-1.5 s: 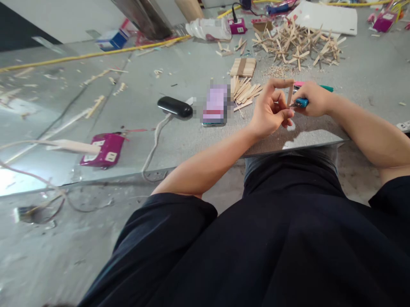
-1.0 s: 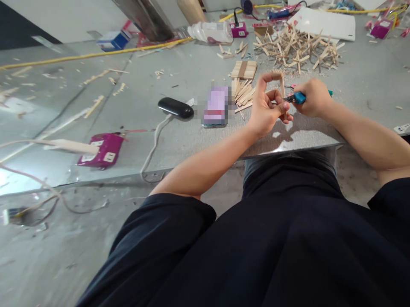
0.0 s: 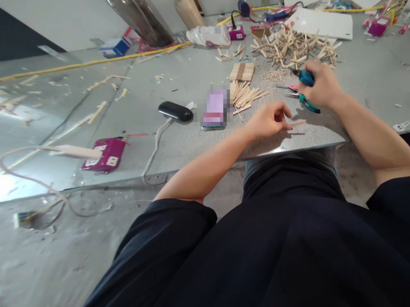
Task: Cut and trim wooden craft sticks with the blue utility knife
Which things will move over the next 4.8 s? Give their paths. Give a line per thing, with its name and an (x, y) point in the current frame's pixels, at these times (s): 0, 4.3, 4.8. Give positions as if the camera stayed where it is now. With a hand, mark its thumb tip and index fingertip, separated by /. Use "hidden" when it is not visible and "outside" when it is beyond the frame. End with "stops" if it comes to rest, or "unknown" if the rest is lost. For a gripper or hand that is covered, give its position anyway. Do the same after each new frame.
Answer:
blue utility knife: (306, 78) (276, 119) (322, 77)
wooden craft stick: (295, 124) hidden (286, 132)
left hand: (289, 127)/(288, 119) (277, 111)/(292, 105) (274, 133)/(276, 134)
right hand: (291, 84)/(307, 83) (281, 130)/(278, 143) (340, 47)/(310, 78)

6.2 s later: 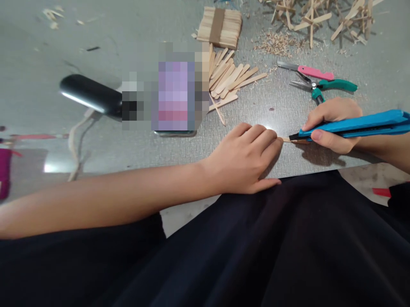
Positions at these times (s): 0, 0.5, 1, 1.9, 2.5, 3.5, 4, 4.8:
blue utility knife: (352, 127) (352, 130) (339, 144) (340, 144) (337, 148) (339, 152) stops
wooden craft stick: (290, 140) (287, 140) (283, 149) (281, 151) stops
left hand: (285, 182)/(279, 145) (282, 165)/(277, 146) (277, 154)/(279, 150) (275, 153)/(276, 148) (275, 153)/(277, 147) (275, 153)/(275, 150) stops
right hand: (308, 135)/(304, 138) (307, 141)/(306, 140) (301, 155)/(294, 154) (304, 158)/(295, 155) (303, 156)/(295, 154) (299, 163)/(298, 159) (298, 162)/(294, 158) (295, 160)/(294, 157)

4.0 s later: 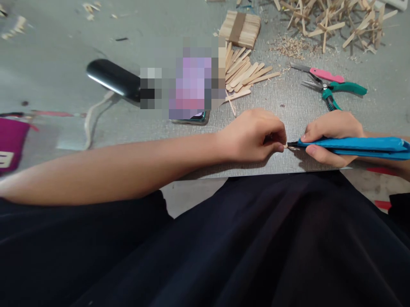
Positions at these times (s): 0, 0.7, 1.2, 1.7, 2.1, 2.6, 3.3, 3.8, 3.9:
blue utility knife: (352, 147) (350, 150) (342, 158) (347, 155) (349, 149) (349, 151) (348, 154) stops
wooden craft stick: (288, 147) (287, 146) (291, 132) (289, 134) (286, 140) (285, 146) (285, 146) stops
left hand: (282, 147)/(281, 147) (282, 146)/(281, 147) (280, 130)/(282, 131) (279, 131)/(284, 131) (279, 129)/(283, 134) (281, 134)/(285, 137) (281, 135)/(285, 137) (280, 141)/(286, 136) (280, 143)/(287, 136)
right hand: (306, 157)/(302, 153) (302, 155)/(301, 153) (308, 157)/(308, 150) (311, 154)/(307, 145) (311, 151)/(304, 146) (304, 158)/(299, 154) unknown

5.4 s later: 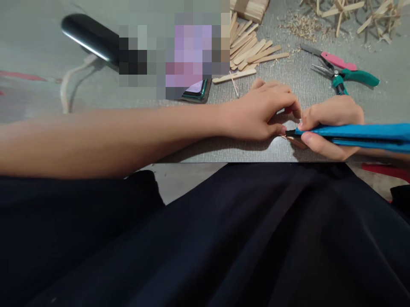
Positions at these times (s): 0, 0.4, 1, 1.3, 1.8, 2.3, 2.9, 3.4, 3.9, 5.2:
blue utility knife: (356, 136) (355, 144) (358, 145) (359, 145) (360, 146) (357, 147) (352, 163) (343, 177) (361, 146) (356, 120)
wooden craft stick: (290, 139) (289, 140) (293, 137) (293, 139) (293, 139) (292, 137) (293, 138) (294, 139) (291, 120) (291, 123)
left hand: (285, 130)/(292, 121) (282, 130)/(293, 120) (283, 128)/(297, 115) (284, 128)/(298, 115) (285, 128)/(298, 114) (288, 128)/(298, 115) (287, 127)/(303, 108) (287, 127)/(304, 104) (285, 112)/(300, 95) (284, 115)/(297, 91)

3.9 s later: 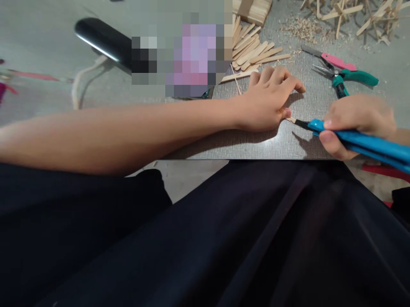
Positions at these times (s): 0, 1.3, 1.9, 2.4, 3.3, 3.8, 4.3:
blue utility knife: (362, 143) (357, 118) (356, 122) (356, 121) (356, 118) (358, 119) (360, 120)
right hand: (315, 132)/(324, 128) (305, 119)/(319, 122) (308, 120)/(319, 121) unknown

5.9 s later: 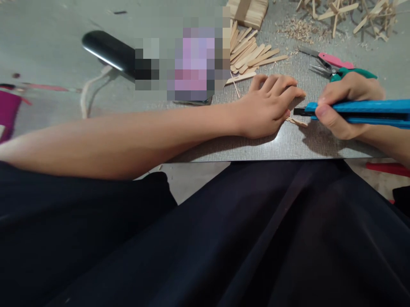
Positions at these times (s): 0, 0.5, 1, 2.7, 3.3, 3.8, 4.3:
blue utility knife: (362, 112) (358, 122) (355, 127) (356, 130) (352, 120) (351, 107) (352, 110)
wooden craft stick: (294, 121) (295, 124) (287, 133) (286, 134) (287, 134) (287, 134) (283, 134)
left hand: (285, 110)/(302, 99) (288, 112)/(297, 92) (293, 114)/(296, 86) (289, 118)/(296, 84) (291, 119)/(296, 83) (292, 117)/(295, 84) (291, 119)/(294, 90)
right hand: (308, 118)/(323, 112) (306, 125)/(316, 122) (305, 133)/(311, 125) (311, 136)/(317, 125) (307, 130)/(312, 127) (301, 121)/(317, 119) (304, 122)/(314, 120)

